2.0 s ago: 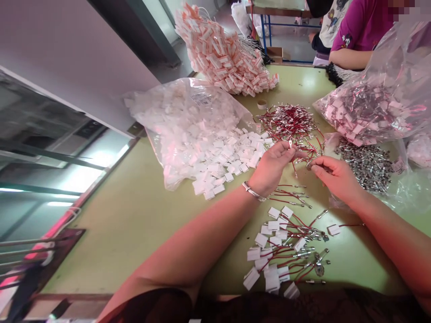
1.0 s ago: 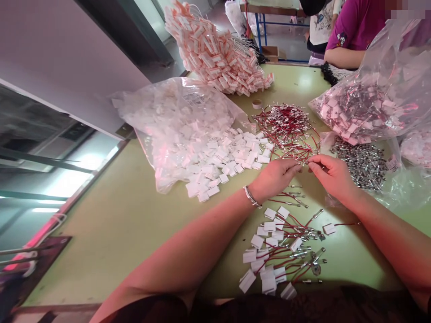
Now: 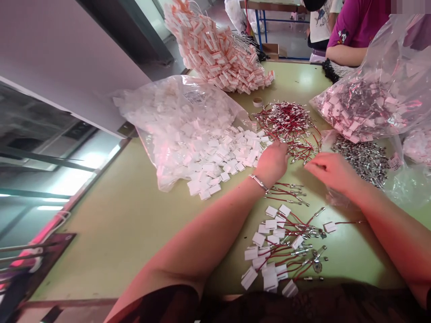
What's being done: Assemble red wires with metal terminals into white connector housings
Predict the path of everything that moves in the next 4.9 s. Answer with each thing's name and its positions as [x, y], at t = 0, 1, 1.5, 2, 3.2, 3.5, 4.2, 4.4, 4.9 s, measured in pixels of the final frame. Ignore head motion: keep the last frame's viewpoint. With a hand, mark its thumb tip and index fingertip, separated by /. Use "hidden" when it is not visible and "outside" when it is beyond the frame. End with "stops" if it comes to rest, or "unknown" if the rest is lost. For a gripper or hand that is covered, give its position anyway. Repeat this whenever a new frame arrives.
red wire with metal terminals: hidden [290, 154] [301, 158] [301, 162] hidden hidden hidden hidden hidden
white connector housing: hidden hidden hidden hidden hidden hidden [258, 166] [269, 170] [278, 175]
left hand: [287, 156]/[287, 154] [290, 154]/[290, 160] [300, 163]/[303, 167] [299, 164]/[301, 170] [283, 180]/[289, 171] [258, 167]/[259, 163] [261, 169]/[260, 168] [268, 163]/[267, 163] [277, 175]/[279, 170]
right hand: [307, 166]/[307, 171] [336, 145]/[337, 147] [311, 161]/[305, 160] [310, 165]/[304, 165] [292, 176]/[294, 177] [294, 173]/[297, 177] [294, 183]/[296, 188] [291, 183]/[293, 189] [288, 185]/[297, 196]

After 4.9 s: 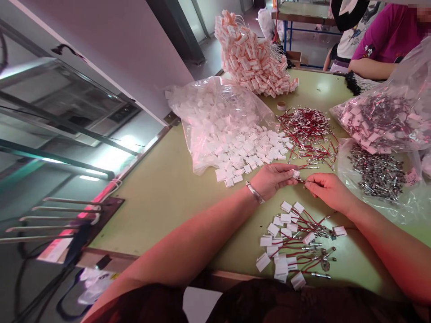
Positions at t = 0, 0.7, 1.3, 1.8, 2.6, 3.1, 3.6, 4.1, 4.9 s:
white connector housing: [296, 174] [300, 186] [299, 207] stops
white connector housing: hidden hidden hidden [280, 154] [291, 176] [295, 181] [296, 191] [294, 193] [290, 196]
left hand: [295, 174]/[298, 170] [304, 187]/[301, 185] [283, 160]/[282, 154] [279, 159]/[283, 151] [293, 170]/[295, 170] [299, 177]/[292, 178] [303, 192]/[296, 191] [269, 162]/[272, 162] [291, 170]/[288, 169]
right hand: [306, 184]/[313, 195] [306, 191]/[310, 199] [304, 204]/[308, 215] [306, 175]/[304, 178] [306, 183]/[306, 188] [310, 182]/[310, 189] [305, 191]/[305, 196] [303, 179]/[303, 181] [303, 184]/[303, 189]

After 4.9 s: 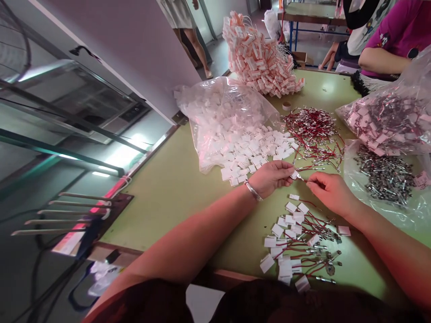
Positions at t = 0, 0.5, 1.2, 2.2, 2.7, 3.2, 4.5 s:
red wire with metal terminals: [304, 180] [307, 180] [307, 187] [307, 188] [309, 201] [309, 201] hidden
white connector housing: [294, 175] [297, 180] [300, 190] [300, 188] [295, 194] [295, 194] hidden
red wire with metal terminals: hidden hidden hidden hidden [298, 177] [307, 177] [309, 200]
white connector housing: hidden hidden hidden hidden hidden [293, 169] [292, 194]
left hand: [296, 171]/[293, 170] [303, 181]/[296, 177] [303, 195]/[300, 189] [304, 191]/[298, 184] [283, 160]/[284, 158] [297, 171]/[297, 167] [280, 165]/[281, 167]
right hand: [308, 185]/[308, 190] [313, 182]/[314, 188] [309, 192]/[311, 199] [308, 193]/[308, 199] [306, 180]/[306, 182] [314, 182]/[311, 185] [311, 170]/[308, 169]

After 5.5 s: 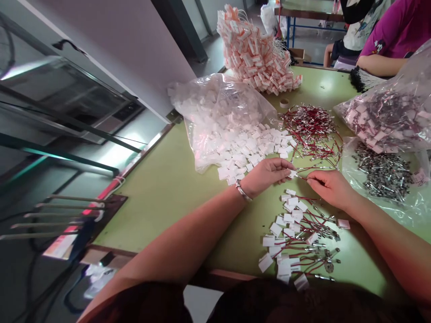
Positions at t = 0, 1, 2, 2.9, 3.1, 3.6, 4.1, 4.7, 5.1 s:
red wire with metal terminals: [304, 178] [304, 186] [303, 196] [302, 194] [302, 194] [302, 194] [302, 194] hidden hidden
white connector housing: [293, 173] [298, 187] [293, 192] [283, 185] [283, 185] [283, 185] [283, 185] [283, 185] hidden
red wire with metal terminals: hidden [309, 168] [309, 168] [307, 168] [305, 169] [320, 165] [306, 177] [306, 184] [311, 190]
white connector housing: hidden hidden hidden [285, 154] [291, 166] [294, 166] [294, 169] [297, 177] [299, 182]
left hand: [291, 172]/[294, 171] [299, 188]/[300, 187] [297, 188]/[296, 188] [285, 161]/[285, 154] [292, 169]/[293, 164] [294, 168]/[295, 164] [296, 171]/[296, 168] [298, 181]/[297, 176] [301, 186]/[300, 182]
right hand: [309, 181]/[309, 188] [306, 188]/[306, 193] [306, 200]/[308, 208] [314, 173]/[312, 175] [311, 177]/[310, 180] [318, 169]/[320, 173] [310, 179]/[313, 189] [307, 189]/[311, 197] [310, 194]/[313, 201]

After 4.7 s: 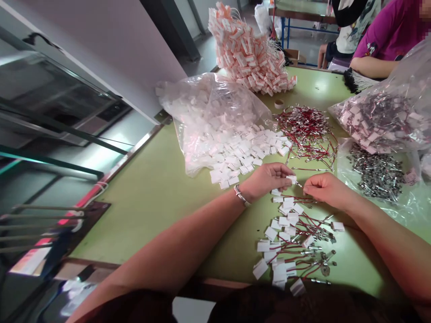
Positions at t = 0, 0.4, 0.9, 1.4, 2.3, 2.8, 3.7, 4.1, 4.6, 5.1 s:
red wire with metal terminals: [301, 187] [306, 193] [299, 188] [303, 205] hidden hidden hidden hidden hidden hidden
white connector housing: [292, 179] [294, 184] [294, 187] [292, 198] [294, 197] [294, 197] hidden hidden hidden hidden
red wire with metal terminals: [308, 170] [308, 170] [308, 170] [308, 170] [298, 178] [299, 179] [318, 208] [327, 222] stops
white connector housing: hidden hidden hidden hidden [285, 171] [291, 179] [305, 197] [312, 205] stops
red wire with metal terminals: hidden hidden hidden hidden hidden hidden hidden [321, 163] [315, 170] [314, 177]
left hand: [293, 183]/[293, 179] [296, 188]/[295, 184] [300, 187]/[297, 185] [255, 164]/[260, 168] [285, 169]/[285, 170] [292, 179]/[294, 178] [309, 207]/[308, 219] [316, 170]/[323, 168] [311, 173]/[312, 173] [311, 177]/[308, 183]
right hand: [302, 192]/[306, 199] [305, 197]/[309, 203] [301, 191]/[305, 200] [295, 202]/[303, 209] [302, 183]/[307, 190] [302, 182]/[307, 191] [325, 199]/[332, 208] [328, 167]/[327, 170] [355, 164]/[352, 167] [368, 169]/[371, 157]

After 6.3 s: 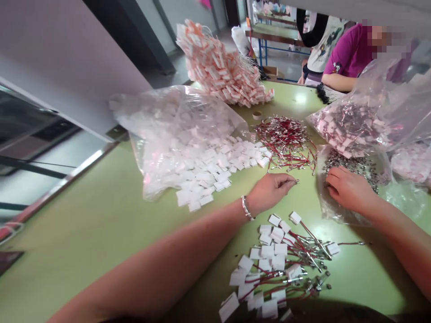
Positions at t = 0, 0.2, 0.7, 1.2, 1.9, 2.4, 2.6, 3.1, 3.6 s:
red wire with metal terminals: [294, 181] [296, 182] [292, 180] [298, 182] [301, 194] [280, 202] stops
small metal fuse: hidden hidden hidden [304, 182] [304, 194] [299, 212] stops
red wire with metal terminals: hidden hidden hidden hidden hidden hidden [271, 164] [281, 183] [297, 181]
small metal fuse: hidden hidden hidden hidden hidden hidden hidden [338, 176] [306, 180]
left hand: [293, 184]/[295, 187] [294, 184]/[295, 189] [292, 182]/[296, 182] [298, 185]/[300, 189] [299, 198]/[297, 198] [277, 164]/[269, 168] [269, 168]/[266, 171] [274, 180]/[271, 184] [294, 182]/[294, 185]
right hand: [331, 185]/[331, 188] [328, 179]/[328, 182] [329, 181]/[330, 183] [309, 184]/[303, 184] [304, 194]/[311, 207] [319, 174]/[325, 186] [339, 167]/[342, 174] [329, 174]/[329, 177] [310, 184]/[305, 187]

